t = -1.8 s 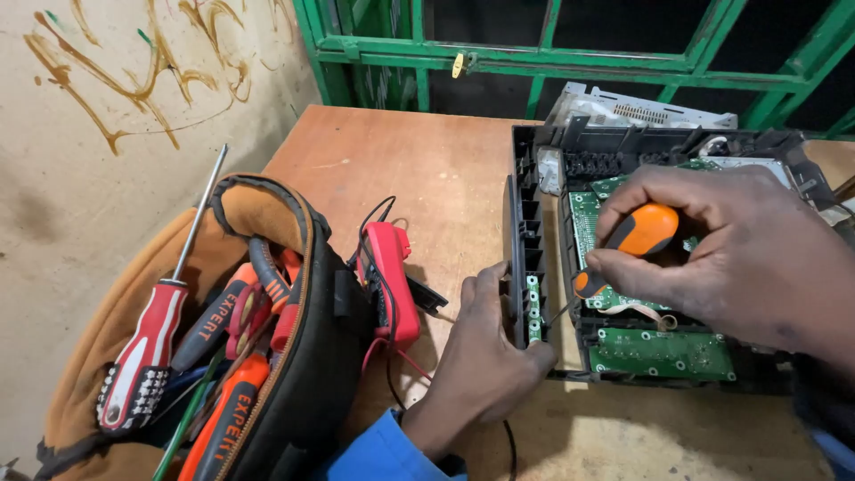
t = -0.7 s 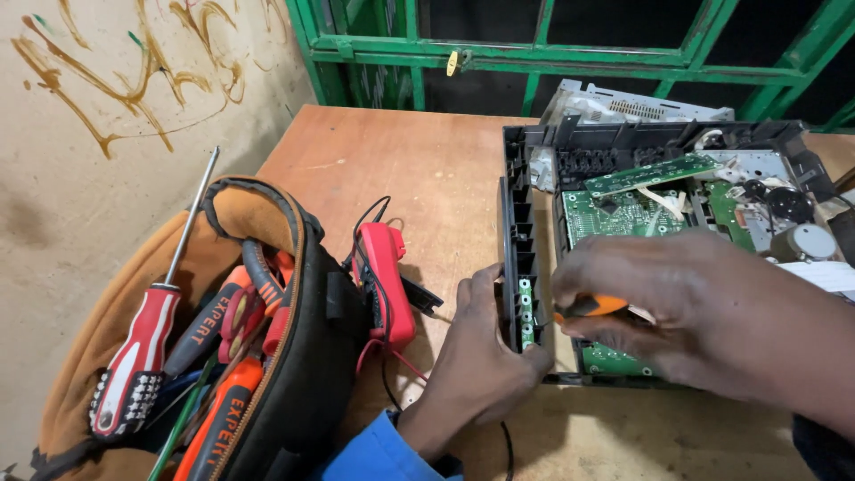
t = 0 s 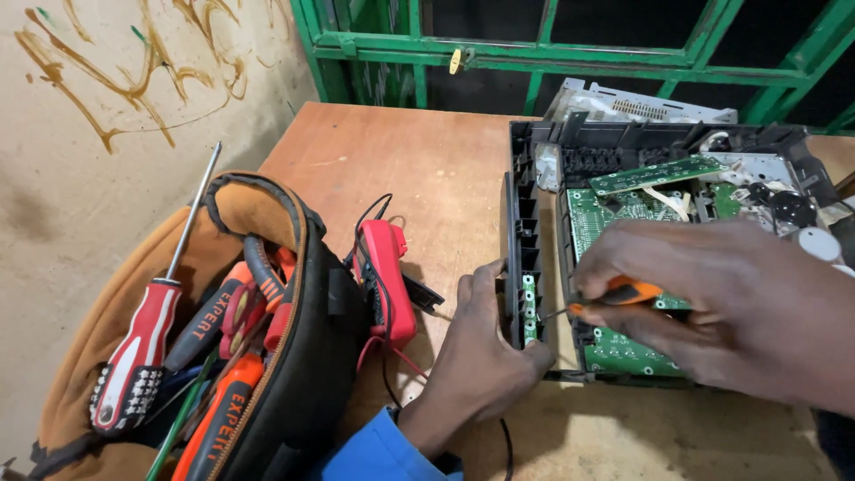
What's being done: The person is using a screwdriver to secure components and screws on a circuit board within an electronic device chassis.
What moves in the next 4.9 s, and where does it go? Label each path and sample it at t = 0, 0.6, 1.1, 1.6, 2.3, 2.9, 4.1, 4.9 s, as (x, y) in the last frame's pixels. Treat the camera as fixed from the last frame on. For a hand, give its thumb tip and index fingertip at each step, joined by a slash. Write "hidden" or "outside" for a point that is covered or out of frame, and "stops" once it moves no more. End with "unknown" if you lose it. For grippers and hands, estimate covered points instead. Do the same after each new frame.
orange and black screwdriver: (615, 295) (611, 320) (619, 299) (621, 286) (623, 291) (618, 256) (621, 244) (578, 217)
right hand: (609, 326)/(589, 300) (595, 346)/(586, 328) (602, 331)/(589, 294) (600, 318)/(595, 280) (614, 320)/(595, 290) (593, 285)/(601, 259) (593, 270)/(604, 249) (556, 233)/(572, 212)

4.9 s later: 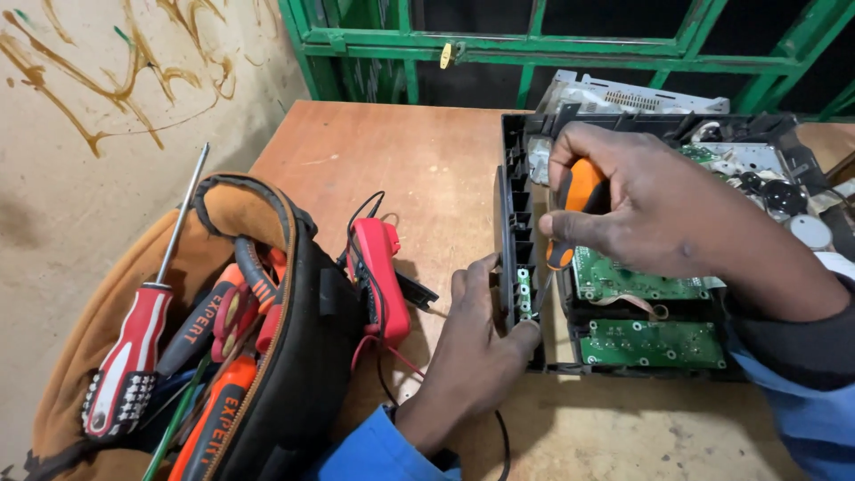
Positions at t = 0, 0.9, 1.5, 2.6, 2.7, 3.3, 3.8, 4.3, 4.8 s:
orange and black screwdriver: (569, 211) (595, 207) (600, 202) (583, 220) (586, 216) (614, 198) (646, 178) (569, 253) (569, 256)
small metal screw: hidden hidden hidden hidden hidden hidden (538, 287) (517, 273) hidden
left hand: (528, 327)/(509, 258) (531, 325)/(539, 272) (524, 329)/(544, 301) (528, 325)/(535, 314) (523, 322)/(536, 314) (555, 324)/(546, 295) (551, 295)/(542, 298) (524, 275)/(522, 273) (532, 297)/(492, 242)
right hand: (547, 228)/(563, 206) (567, 218)/(590, 195) (572, 214)/(597, 190) (552, 234)/(573, 212) (557, 231)/(574, 209) (582, 213)/(608, 187) (605, 183)/(633, 154) (525, 282)/(525, 289) (555, 283)/(553, 297)

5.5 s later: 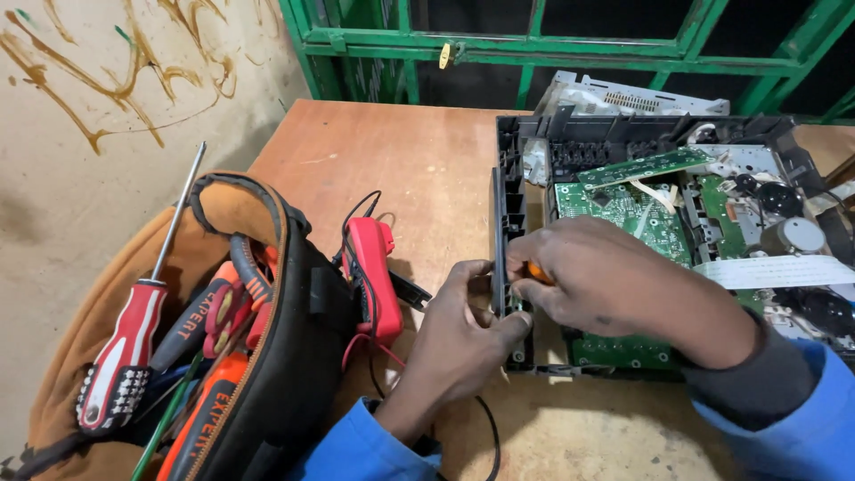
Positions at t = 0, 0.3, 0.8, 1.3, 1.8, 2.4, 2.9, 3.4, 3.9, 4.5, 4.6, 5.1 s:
orange and black screwdriver: (537, 271) (540, 264) (546, 252) hidden hidden (540, 258) (602, 220) (574, 172) (559, 184) (554, 185) (553, 188) (563, 172)
left hand: (522, 314)/(507, 275) (521, 315)/(509, 277) (523, 312)/(501, 275) (522, 311)/(505, 282) (515, 318)/(503, 282) (517, 314)/(504, 290) (520, 316)/(502, 288) (513, 284)/(500, 279) (512, 292)/(501, 276) stops
right hand: (517, 289)/(544, 295) (535, 292)/(537, 297) (523, 273)/(533, 287) (526, 273)/(538, 281) (538, 298)/(525, 267) (521, 273)/(536, 267) (547, 177)/(560, 225) (567, 147)/(583, 127) (537, 170)/(543, 166) (528, 176)/(538, 167) (528, 179)/(535, 168) (536, 163)/(547, 155)

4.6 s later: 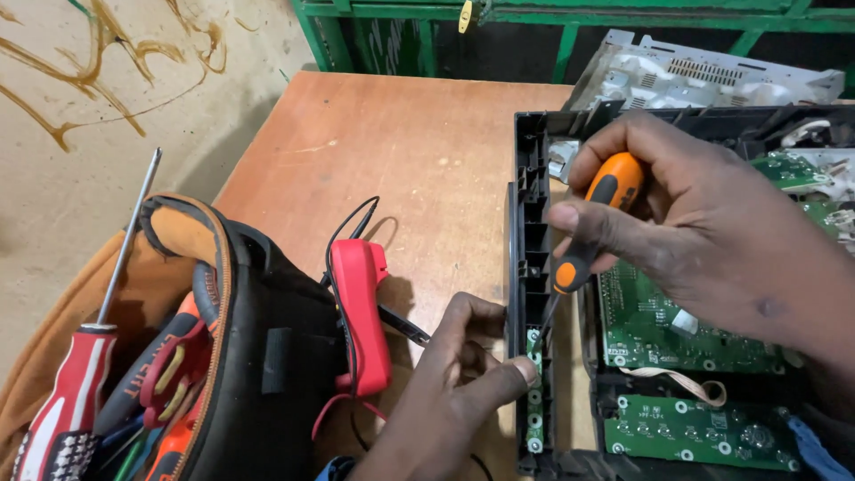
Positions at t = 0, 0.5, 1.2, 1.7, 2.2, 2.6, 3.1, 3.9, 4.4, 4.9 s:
orange and black screwdriver: (593, 224) (609, 206) (631, 202) (593, 260) (591, 301) (591, 331) (561, 314) (594, 314) (585, 321) (583, 339)
small metal screw: hidden hidden (530, 349) hidden hidden hidden (512, 328) (530, 334) (528, 327) hidden
left hand: (532, 368)/(516, 332) (530, 361)/(514, 328) (548, 365)/(529, 323) (512, 333)/(516, 338) (509, 333)/(517, 333) (505, 337)/(517, 337) (525, 342)/(530, 329) (521, 343)/(537, 345) (525, 342)/(542, 339) (502, 325)/(510, 306)
right hand: (559, 213)/(570, 193) (571, 194)/(588, 177) (594, 184)/(615, 150) (552, 268)/(564, 226) (568, 403)/(541, 384) (520, 372)/(584, 348) (511, 356)/(522, 277) (549, 347)/(532, 327) (542, 348)/(535, 330) (546, 375)/(526, 364)

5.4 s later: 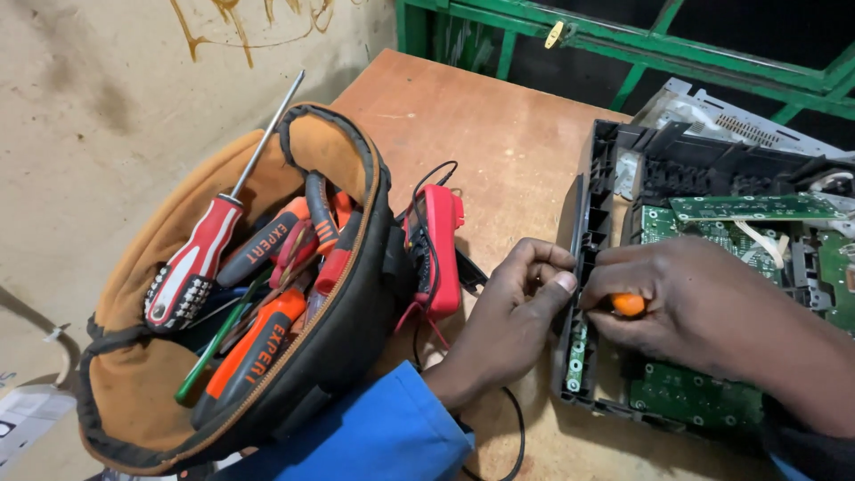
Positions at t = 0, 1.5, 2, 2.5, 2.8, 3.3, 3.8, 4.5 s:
orange and black screwdriver: (628, 305) (616, 299) (621, 299) (626, 291) (691, 253) (728, 271) (711, 287) (690, 283)
left hand: (568, 276)/(574, 267) (568, 280)/(563, 268) (567, 280)/(562, 270) (583, 283)/(563, 276) (584, 297)/(567, 275) (594, 333)/(581, 267) (587, 326)/(568, 260) (587, 324)/(577, 266)
right hand: (593, 325)/(592, 327) (586, 328)/(597, 340) (583, 320)/(581, 328) (585, 322)/(597, 321) (672, 281)/(619, 251) (687, 314)/(728, 235) (688, 315)/(666, 267) (670, 312)/(648, 269)

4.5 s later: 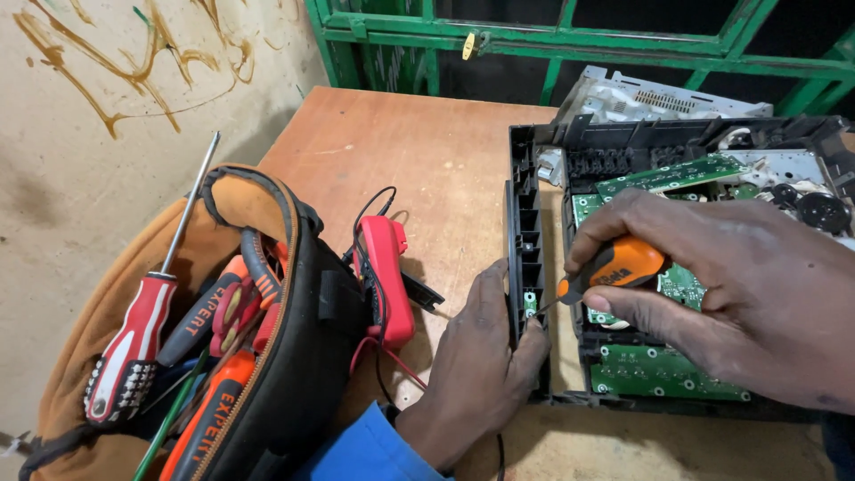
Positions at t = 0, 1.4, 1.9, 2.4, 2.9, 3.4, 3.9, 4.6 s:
orange and black screwdriver: (608, 269) (594, 284) (576, 263) (576, 267) (551, 272) (555, 262) (662, 287) outside
black device chassis with circuit boards: (695, 261) (695, 265) (695, 269) (695, 269) (696, 267) (697, 266) (684, 265) (735, 264)
left hand: (534, 323)/(518, 267) (536, 331)/(528, 284) (532, 339)/(523, 291) (531, 339)/(521, 282) (533, 337)/(510, 267) (531, 336)/(517, 267) (541, 323)/(529, 258) (785, 386)/(761, 305)
right hand: (595, 301)/(571, 262) (535, 298)/(626, 294) (543, 257)/(607, 264) (562, 287)/(587, 271) (533, 256)/(567, 262) (521, 278)/(562, 261) (598, 289)/(647, 277) outside

